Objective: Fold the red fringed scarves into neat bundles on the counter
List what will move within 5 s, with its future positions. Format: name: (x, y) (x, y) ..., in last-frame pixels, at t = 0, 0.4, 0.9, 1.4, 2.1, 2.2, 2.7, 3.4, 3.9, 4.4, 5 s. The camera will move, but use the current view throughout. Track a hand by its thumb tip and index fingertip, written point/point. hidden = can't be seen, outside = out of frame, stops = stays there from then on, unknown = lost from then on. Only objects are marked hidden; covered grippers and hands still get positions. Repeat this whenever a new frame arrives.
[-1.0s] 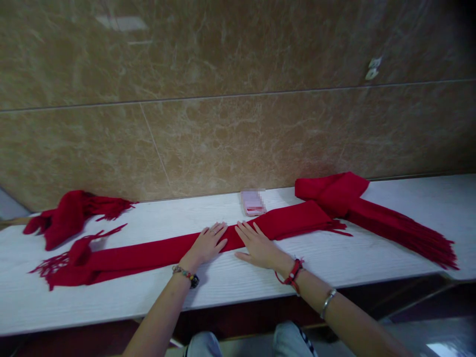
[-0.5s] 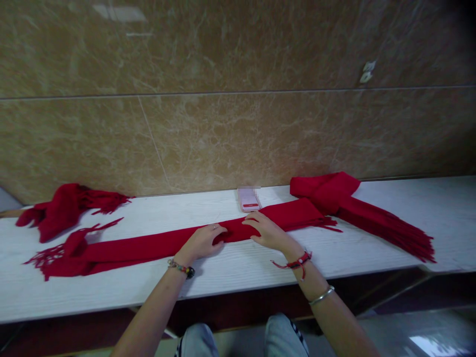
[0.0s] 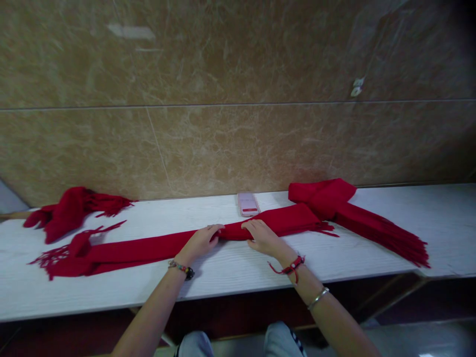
red fringed scarf: (231, 232) (233, 231) (232, 230) (232, 233) (228, 233) (227, 234) (232, 233) (225, 233) (220, 230) (224, 230) (230, 231)
left hand: (216, 237)/(225, 228) (228, 244)/(231, 235) (226, 237)/(227, 239) (227, 245)/(234, 237) (227, 247)/(223, 228) (226, 247)/(218, 227) (230, 250)/(231, 233) (204, 243)/(210, 240) (199, 244)/(203, 243) (198, 251)/(203, 241) (189, 251)/(193, 237)
right hand: (250, 238)/(241, 230) (244, 234)/(239, 231) (239, 235)/(238, 237) (240, 238)/(239, 241) (245, 238)/(236, 234) (245, 238)/(238, 236) (245, 240)/(239, 229) (243, 237)/(236, 234) (213, 243)/(210, 243) (213, 245)/(210, 248) (215, 246)/(206, 242)

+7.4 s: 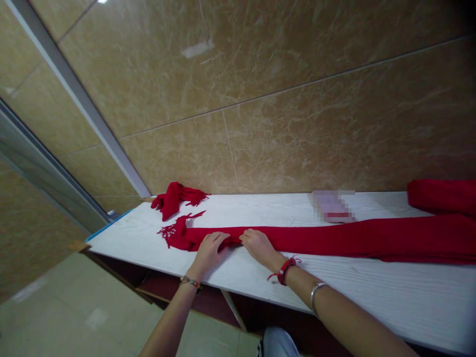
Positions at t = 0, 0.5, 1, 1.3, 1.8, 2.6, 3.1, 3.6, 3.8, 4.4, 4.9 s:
left hand: (224, 247)/(230, 237) (216, 245)/(224, 243) (191, 235)/(198, 233) (202, 243)/(212, 237) (208, 246)/(215, 245) (228, 242)/(233, 232) (222, 251)/(226, 243) (217, 246)/(221, 248) (216, 247)/(221, 248) (231, 241)/(234, 231) (226, 238)/(229, 228)
right hand: (243, 242)/(243, 244) (242, 246)/(240, 246) (244, 251)/(235, 248) (244, 249)/(236, 246) (244, 248)/(239, 247) (246, 252)/(237, 250) (241, 247)/(240, 249) (241, 248)/(241, 250) (243, 249)/(241, 250) (243, 252)/(238, 250) (246, 253)/(240, 246)

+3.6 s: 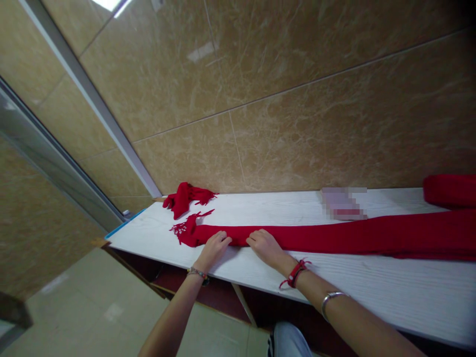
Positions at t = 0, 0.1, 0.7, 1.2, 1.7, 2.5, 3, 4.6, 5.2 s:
red fringed scarf: (308, 238) (308, 238) (307, 237) (305, 234) (307, 235) (307, 230) (291, 232) (383, 205) (401, 230)
left hand: (227, 242)/(230, 243) (226, 243)/(231, 243) (240, 237)/(243, 228) (235, 234)/(237, 225) (246, 234)/(247, 224) (294, 225)/(291, 225) (277, 227)/(274, 227) (433, 156)/(437, 159) (474, 204)/(465, 207)
right hand: (250, 243)/(250, 246) (252, 244)/(250, 246) (252, 247)/(247, 246) (255, 248)/(249, 242) (347, 265)/(344, 241) (311, 253)/(310, 253) (295, 250)/(292, 250) outside/(471, 174) outside

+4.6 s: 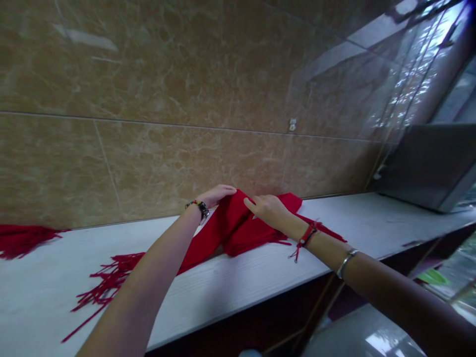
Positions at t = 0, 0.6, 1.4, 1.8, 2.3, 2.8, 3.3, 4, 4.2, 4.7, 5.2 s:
red fringed scarf: (219, 226) (238, 241) (223, 237) (224, 242) (224, 238) (224, 243) (228, 238) (221, 244) stops
left hand: (237, 194)/(239, 196) (260, 218)/(259, 220) (207, 249)/(215, 244) (196, 258)/(209, 254) (201, 253)/(210, 252) (201, 261)/(213, 256) (182, 275)/(188, 259) (147, 278)/(158, 273) (142, 281)/(158, 273) (161, 280)/(164, 284) (154, 290)/(159, 286)
right hand: (252, 207)/(247, 204) (274, 230)/(266, 224) (264, 228)/(259, 226) (270, 232)/(261, 229) (273, 229)/(264, 225) (273, 236)/(263, 231) (207, 266)/(202, 262) (203, 267)/(197, 265) (202, 267)/(194, 263) (198, 272)/(193, 271) (196, 273)/(191, 273)

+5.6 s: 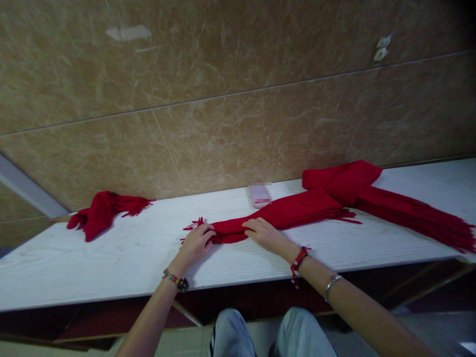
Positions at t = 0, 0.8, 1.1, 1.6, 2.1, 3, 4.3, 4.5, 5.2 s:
left hand: (210, 240)/(217, 236) (210, 239)/(213, 242) (210, 240)/(214, 241) (211, 239)/(213, 243) (209, 240)/(216, 230) (227, 243)/(229, 238) (217, 242)/(235, 234) (213, 241)/(225, 234) (191, 234)/(201, 230)

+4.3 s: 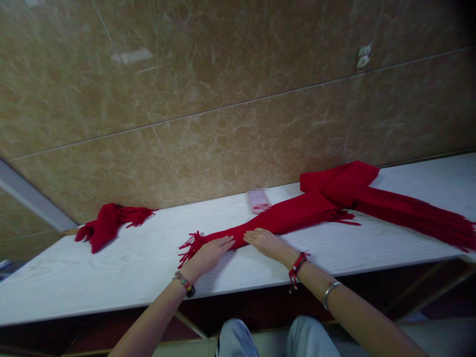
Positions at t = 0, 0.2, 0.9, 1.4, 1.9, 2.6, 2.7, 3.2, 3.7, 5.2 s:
left hand: (217, 249)/(234, 241) (213, 247)/(225, 241) (192, 241)/(201, 237) (196, 248)/(205, 245) (177, 241)/(191, 237) (192, 242)/(203, 240) (187, 240)/(197, 240) (190, 240)/(198, 241) (193, 240)/(202, 240) (193, 242)/(198, 243)

